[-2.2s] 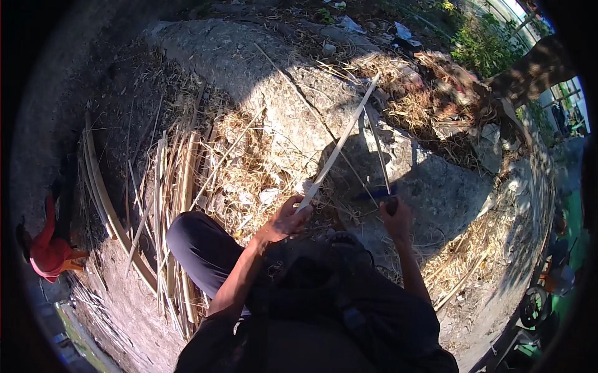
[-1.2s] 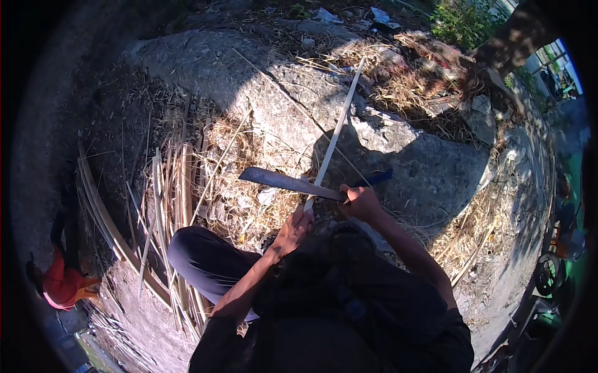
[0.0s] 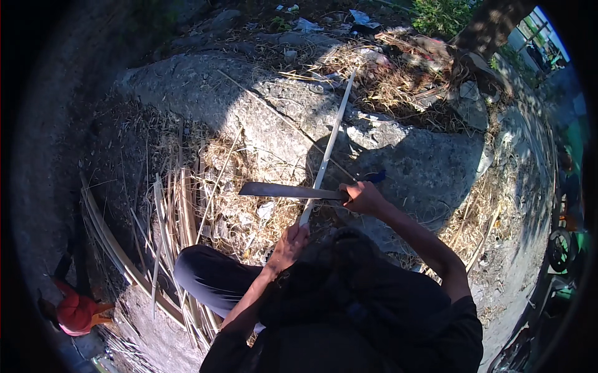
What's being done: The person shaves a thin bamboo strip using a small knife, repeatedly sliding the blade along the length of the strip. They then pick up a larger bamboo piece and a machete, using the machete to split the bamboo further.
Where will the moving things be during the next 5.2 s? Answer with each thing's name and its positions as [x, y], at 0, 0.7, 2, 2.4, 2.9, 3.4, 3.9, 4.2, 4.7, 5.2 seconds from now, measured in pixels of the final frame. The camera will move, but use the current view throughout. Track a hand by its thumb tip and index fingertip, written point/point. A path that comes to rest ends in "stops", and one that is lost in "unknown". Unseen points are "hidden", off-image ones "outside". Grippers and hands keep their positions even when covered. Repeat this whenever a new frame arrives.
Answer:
thin pale bamboo strip: [329, 149] [334, 152] [338, 149] [339, 146] [342, 147] [290, 130] [310, 134] stops
machete: [297, 192] [298, 183] [311, 167] [309, 168] [319, 163] [346, 150] [390, 170] hidden hidden hidden
long thin bamboo stick: [216, 184] [216, 184] [216, 184] [216, 184] [216, 184] [216, 184] [216, 184] [216, 184] [202, 230] [182, 229]
left hand: [304, 239]/[309, 227] [299, 245]/[303, 233] [319, 222]/[306, 223] [316, 202]/[319, 216] [323, 204]/[326, 219] [298, 187]/[292, 186] [167, 221]/[161, 218] [199, 262]/[194, 262] [209, 268]/[206, 269] [190, 264]/[188, 262]
right hand: [343, 204]/[344, 191] [342, 201]/[343, 187] [343, 196]/[349, 194] [343, 198]/[349, 191] [352, 191]/[360, 187] [366, 187]/[372, 184] [406, 204]/[413, 191] [412, 209]/[415, 199] stops

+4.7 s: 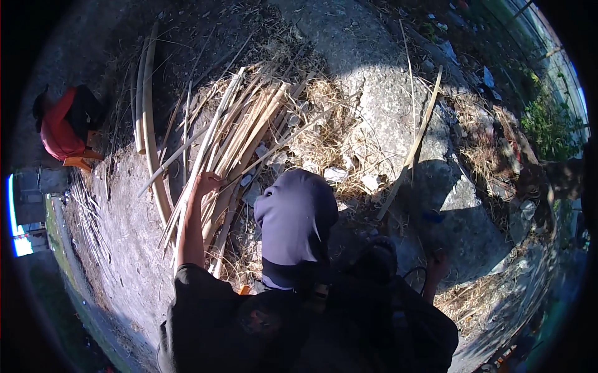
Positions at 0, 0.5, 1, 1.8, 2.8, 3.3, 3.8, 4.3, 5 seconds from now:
grey bamboo strip: [174, 157] [174, 157] [174, 157] [174, 157] [174, 157] [181, 142] [182, 143] [159, 148] hidden
left hand: [224, 183]/[218, 182] [208, 169]/[207, 165] [205, 166]/[203, 164] [188, 163]/[185, 156] [212, 139]/[206, 138] [215, 148]/[212, 153] [194, 140]/[192, 139] [181, 139]/[177, 131] [220, 157]/[212, 156]
right hand: [433, 258]/[439, 252] [432, 256]/[438, 249] [431, 255]/[436, 248] [427, 253]/[432, 246] [431, 259]/[434, 254] [427, 262]/[433, 254] [419, 268]/[432, 252] [423, 264]/[431, 253] [425, 264]/[434, 252]

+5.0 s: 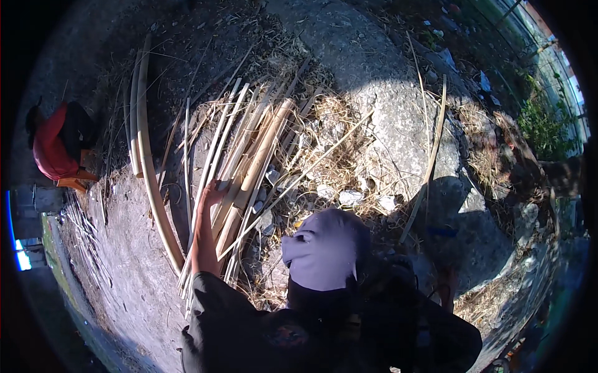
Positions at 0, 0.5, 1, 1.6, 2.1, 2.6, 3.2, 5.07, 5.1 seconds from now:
long thin bamboo stick: [295, 182] [295, 182] [295, 182] [264, 167] hidden hidden hidden hidden hidden
thick split bamboo piece: [249, 181] [249, 181] [249, 181] [249, 181] [249, 181] [238, 199] [192, 180] [195, 171] [195, 171]
left hand: [230, 185]/[221, 184] [201, 184]/[201, 182] [255, 186]/[251, 174] [242, 180]/[248, 163] [253, 227]/[236, 194] [243, 221]/[228, 199] [201, 197]/[186, 180] [268, 264]/[270, 276] [268, 265]/[271, 277]
right hand: [438, 278]/[446, 266] [439, 277]/[446, 267] [441, 277]/[448, 267] [452, 275]/[458, 266] [440, 273]/[447, 264] [440, 273]/[446, 265] [438, 271]/[444, 262] [442, 250]/[446, 239] [442, 252]/[445, 241]

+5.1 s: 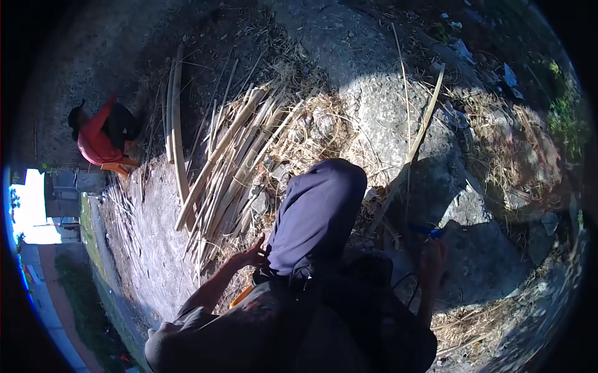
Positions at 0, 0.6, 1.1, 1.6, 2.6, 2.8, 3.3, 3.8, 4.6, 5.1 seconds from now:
wide tan bamboo slat: hidden hidden hidden hidden [239, 149] [239, 149] [239, 149] [239, 149] [239, 149] [225, 158]
left hand: [261, 238]/[267, 250] [239, 213]/[231, 212] [234, 219]/[234, 219] [249, 208]/[248, 200] [248, 220]/[241, 215] [245, 216]/[240, 215] [245, 230]/[248, 227] [251, 233]/[250, 228] [235, 222]/[239, 224] [233, 219]/[230, 219]
right hand: [426, 253]/[431, 241] [427, 257]/[432, 245] [422, 255]/[425, 242] [413, 255]/[417, 244] [412, 262]/[415, 250] [411, 262]/[415, 250] [410, 264]/[413, 252] [409, 260]/[412, 248] [404, 257]/[407, 245] [403, 258]/[405, 247]

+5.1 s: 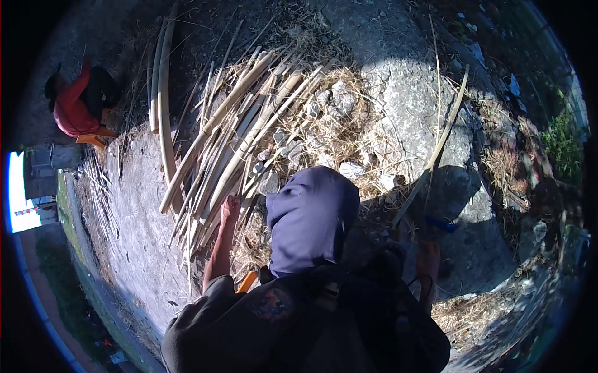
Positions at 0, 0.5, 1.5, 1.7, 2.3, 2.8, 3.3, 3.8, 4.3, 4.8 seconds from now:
wide tan bamboo slat: [266, 131] [287, 138] [462, 93] [486, 137] [542, 240] [521, 285] [517, 297] [516, 170] [440, 87] [431, 88]
left hand: [238, 199]/[234, 198] [220, 188]/[218, 201] [405, 83]/[394, 77] [458, 120]/[451, 111] [446, 111]/[455, 73] [422, 119]/[428, 95] [437, 127]/[443, 101] [458, 164]/[458, 137] [479, 170]/[485, 169] [472, 139]/[480, 154]
right hand: [420, 254]/[423, 243] [432, 257]/[436, 246] [480, 259]/[489, 246] [547, 252]/[567, 246] [505, 272]/[499, 269] [466, 312]/[457, 308] [448, 303]/[439, 304] [482, 262]/[470, 267] [468, 233]/[463, 231] [469, 235]/[478, 228]

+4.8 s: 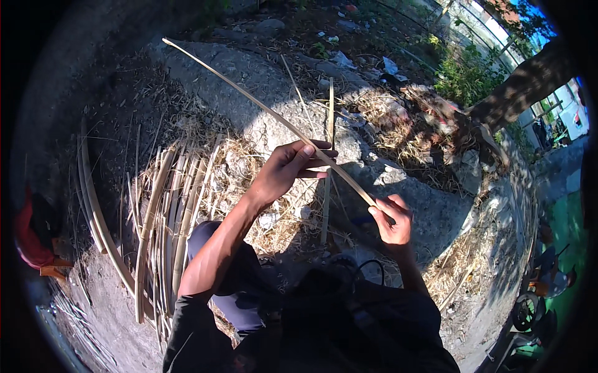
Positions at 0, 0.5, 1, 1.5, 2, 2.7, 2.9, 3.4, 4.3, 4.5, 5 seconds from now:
thin pale bamboo strip: [329, 154] [329, 154] [329, 154] [329, 154] [329, 154] [329, 154] [329, 154] [330, 161] [349, 153] [325, 152] [370, 117]
wide tan bamboo slat: [283, 122] [274, 133] [294, 110] [280, 92] [270, 133] [257, 147] [245, 144] [248, 137] [247, 130] [253, 132] [273, 150]
left hand: [310, 145]/[329, 149] [302, 158]/[308, 152] [303, 140]/[307, 146] [344, 196]/[350, 167] [312, 155]/[311, 147] [294, 139]/[312, 147] [284, 135]/[302, 141] [282, 135]/[298, 144] [260, 124]/[282, 138] [264, 124]/[285, 138] [271, 128]/[293, 141]
right hand: [371, 210]/[375, 201] [376, 212]/[385, 195] [376, 210]/[385, 199] [352, 206]/[353, 197] [370, 207]/[361, 202] [374, 205]/[379, 190] [374, 215]/[376, 206] [322, 225]/[327, 215] [371, 219]/[362, 217] [361, 223]/[353, 223] [371, 205]/[360, 203]

